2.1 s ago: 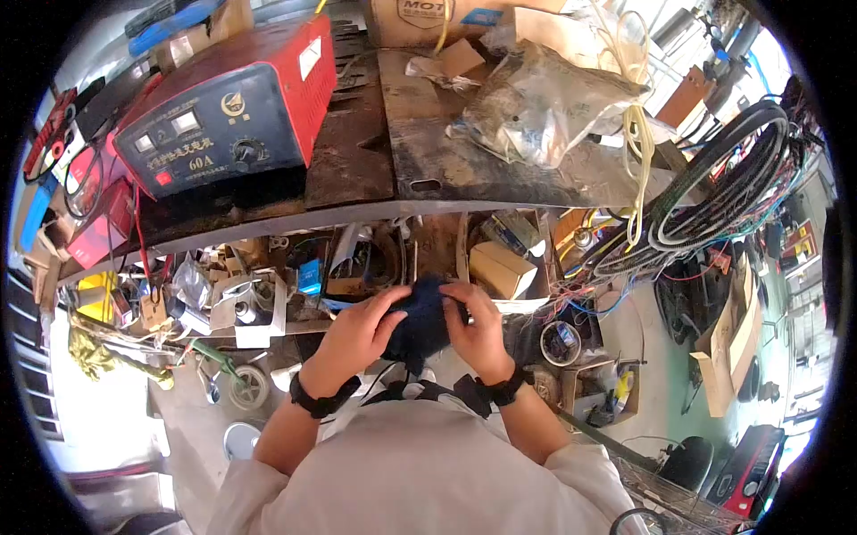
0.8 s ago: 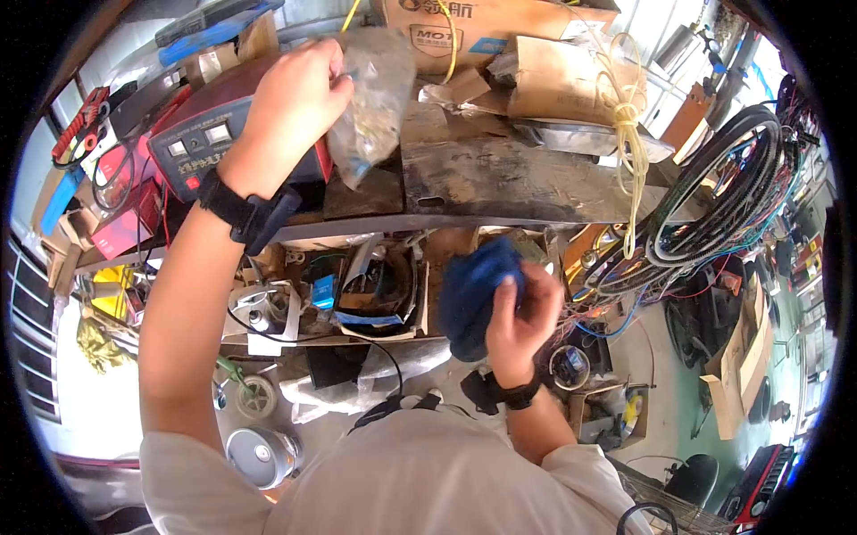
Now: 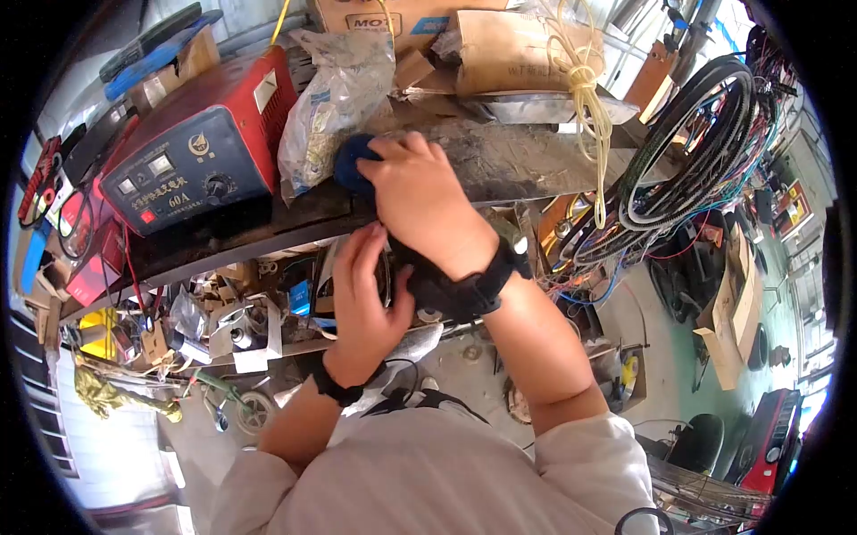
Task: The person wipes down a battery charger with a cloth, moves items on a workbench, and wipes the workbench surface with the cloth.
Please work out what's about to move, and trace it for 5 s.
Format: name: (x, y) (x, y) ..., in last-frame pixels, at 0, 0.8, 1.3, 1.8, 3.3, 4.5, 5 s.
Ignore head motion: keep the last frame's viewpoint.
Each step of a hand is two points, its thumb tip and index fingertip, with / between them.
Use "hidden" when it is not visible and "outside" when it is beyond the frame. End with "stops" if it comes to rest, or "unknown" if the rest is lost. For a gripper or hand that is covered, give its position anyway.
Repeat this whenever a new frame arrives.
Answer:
dark blue cloth: (359, 167) (344, 150) (434, 188) (385, 191) (400, 209) (406, 199) (408, 198)
left hand: (401, 272)/(383, 234) (371, 276)/(340, 245) (445, 264)/(441, 228) (418, 271)/(414, 250) (429, 329)/(438, 315) (403, 301)/(405, 287) (430, 305)/(432, 293)
right hand: (389, 189)/(369, 164) (320, 192)/(337, 150) (457, 159)/(464, 154) (360, 157)/(366, 140) (355, 185)/(372, 156) (383, 165)/(376, 154) (394, 169)/(396, 152)

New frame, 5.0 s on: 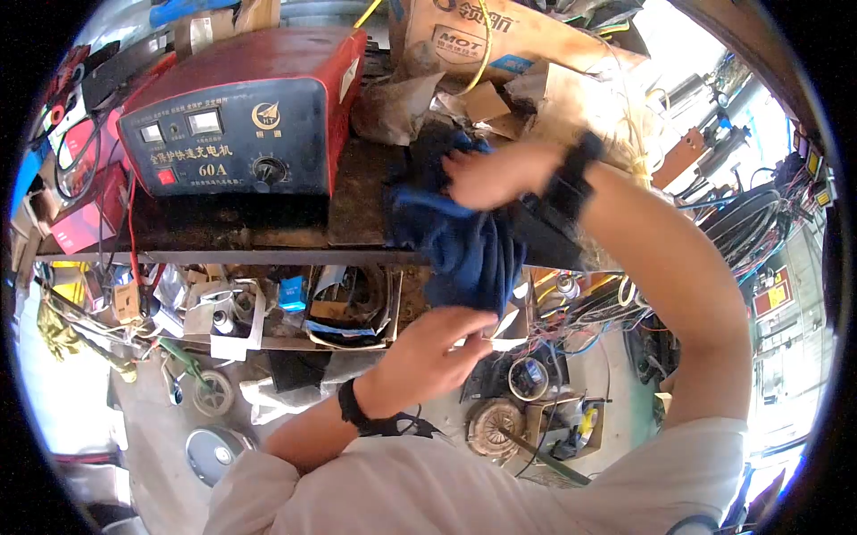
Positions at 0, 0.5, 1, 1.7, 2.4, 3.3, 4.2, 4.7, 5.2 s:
dark blue cloth: (455, 234) (446, 240) (524, 222) (560, 225) (566, 245) (572, 266) (538, 247) (562, 247) (525, 240)
grey car sun visor: (588, 176) (588, 176) (588, 176) (588, 176) (588, 176) (604, 179) (472, 98) (456, 103) (447, 101)
bundle of yellowish tubing: (639, 147) (639, 147) (639, 147) (639, 147) (639, 147) (639, 147) (514, 56) (482, 59) (479, 57)
left hand: (478, 353)/(488, 344) (482, 341)/(494, 333) (477, 320)/(502, 295) (517, 324)/(532, 287) (520, 319)/(542, 282) (604, 183)/(593, 171) (485, 23)/(474, 22) (434, 35)/(425, 38) (423, 37)/(411, 39)
right hand: (453, 203)/(452, 183) (425, 201)/(429, 172) (506, 227)/(510, 199) (530, 239)/(528, 214) (545, 239)/(540, 214) (583, 243)/(584, 223) (492, 249)/(473, 210) (569, 217)/(563, 205) (532, 199)/(517, 181)

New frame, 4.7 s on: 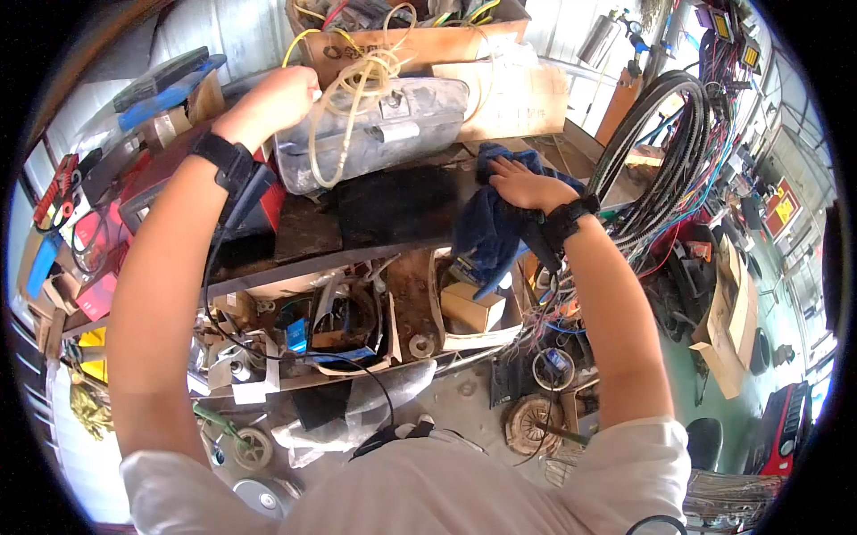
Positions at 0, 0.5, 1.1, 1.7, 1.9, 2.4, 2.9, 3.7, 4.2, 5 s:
dark blue cloth: (495, 221) (462, 226) (481, 217) (562, 208) (578, 214) (597, 203) (511, 191) (527, 200) (601, 222) (590, 162)
grey car sun visor: (375, 130) (370, 129) (380, 131) (387, 132) (389, 138) (384, 139) (376, 132) (366, 150) (372, 134) (378, 131)
bundle of yellowish tubing: (355, 91) (351, 90) (363, 94) (370, 92) (371, 101) (369, 115) (368, 105) (353, 138) (360, 104) (370, 105)
left hand: (310, 90)/(308, 93) (303, 94)/(298, 99) (306, 104)/(303, 104) (304, 116)/(302, 112) (304, 120)/(301, 113) (303, 131)/(297, 126) (305, 115)/(302, 111) (306, 110)/(298, 112) (297, 106)/(293, 103) (305, 124)/(304, 120)
right hand: (489, 191)/(486, 183) (451, 187)/(440, 177) (476, 199)/(465, 182) (584, 181)/(586, 176) (597, 184)/(608, 179) (605, 183)/(618, 174) (506, 197)/(484, 175) (508, 176)/(492, 164) (607, 203)/(607, 186) (596, 167)/(595, 147)

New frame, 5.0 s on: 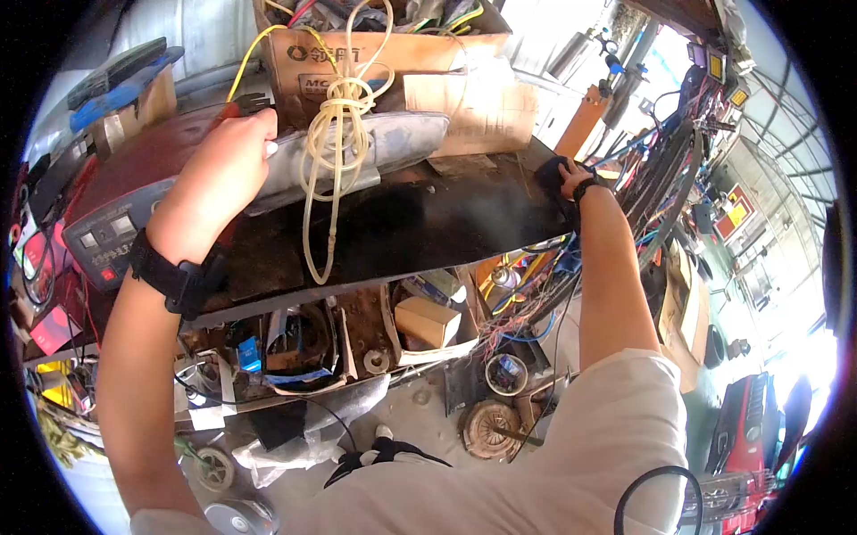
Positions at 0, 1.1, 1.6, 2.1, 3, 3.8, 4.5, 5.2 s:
dark blue cloth: (553, 181) (583, 224) (614, 202) (579, 201) (540, 165) (591, 209) (576, 197) (474, 179)
bundle of yellowish tubing: (341, 123) (330, 114) (329, 117) (325, 116) (316, 111) (329, 122) stops
left hand: (264, 142)/(264, 137) (255, 127)/(253, 121) (256, 125)/(253, 121) (251, 127)/(252, 117) (249, 121)/(248, 112) (255, 133)/(254, 124) (257, 128)/(255, 120) (257, 120)/(253, 115)
right hand: (559, 186)/(558, 165) (603, 218)/(594, 213) (639, 168)/(631, 158) (589, 206)/(589, 179) (537, 162)/(531, 153) (606, 203)/(602, 201) (570, 204)/(565, 186) (457, 182)/(443, 159)

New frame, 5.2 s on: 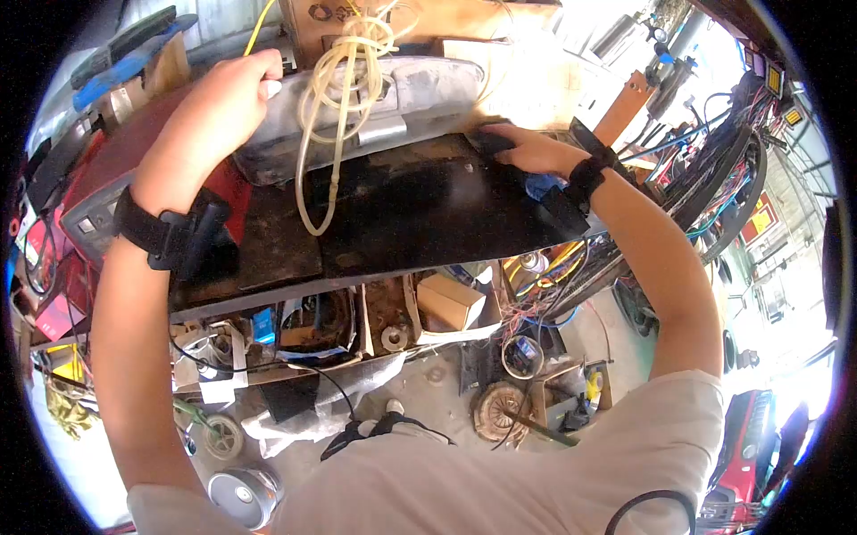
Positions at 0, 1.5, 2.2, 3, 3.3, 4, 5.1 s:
dark blue cloth: (516, 158) (393, 248) (409, 232) (597, 204) (451, 219) (455, 224) (510, 234)
grey car sun visor: (359, 114) (353, 119) (378, 123) (372, 133) (349, 118) (401, 157) (369, 176)
bundle of yellowish tubing: (348, 83) (357, 84) (357, 86) (360, 115) (357, 91) (380, 156) (399, 207)
left hand: (268, 81)/(264, 76) (274, 82)/(271, 79) (275, 95)/(277, 85) (274, 114)/(270, 106) (276, 82)/(269, 87) (288, 164)/(293, 147) (373, 347)/(368, 315)
right hand: (497, 159)/(481, 132) (423, 266)/(377, 249) (373, 265)/(353, 227) (598, 188)/(604, 177) (451, 210)/(444, 176) (474, 234)/(455, 210) (523, 266)/(518, 231)

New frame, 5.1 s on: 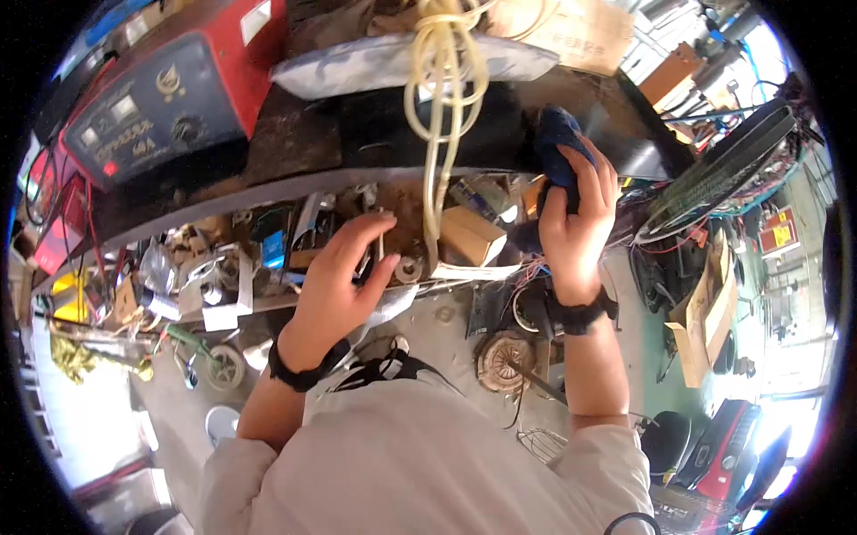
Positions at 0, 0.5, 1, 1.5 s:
dark blue cloth: (557, 150) (423, 231) (383, 255) (353, 289)
left hand: (393, 258)/(392, 219) (395, 269)/(376, 221) (361, 254)/(346, 231) (304, 284)/(300, 276)
right hand: (568, 188)/(566, 148) (428, 246)/(435, 219) (403, 250)/(400, 220) (405, 268)/(402, 258)

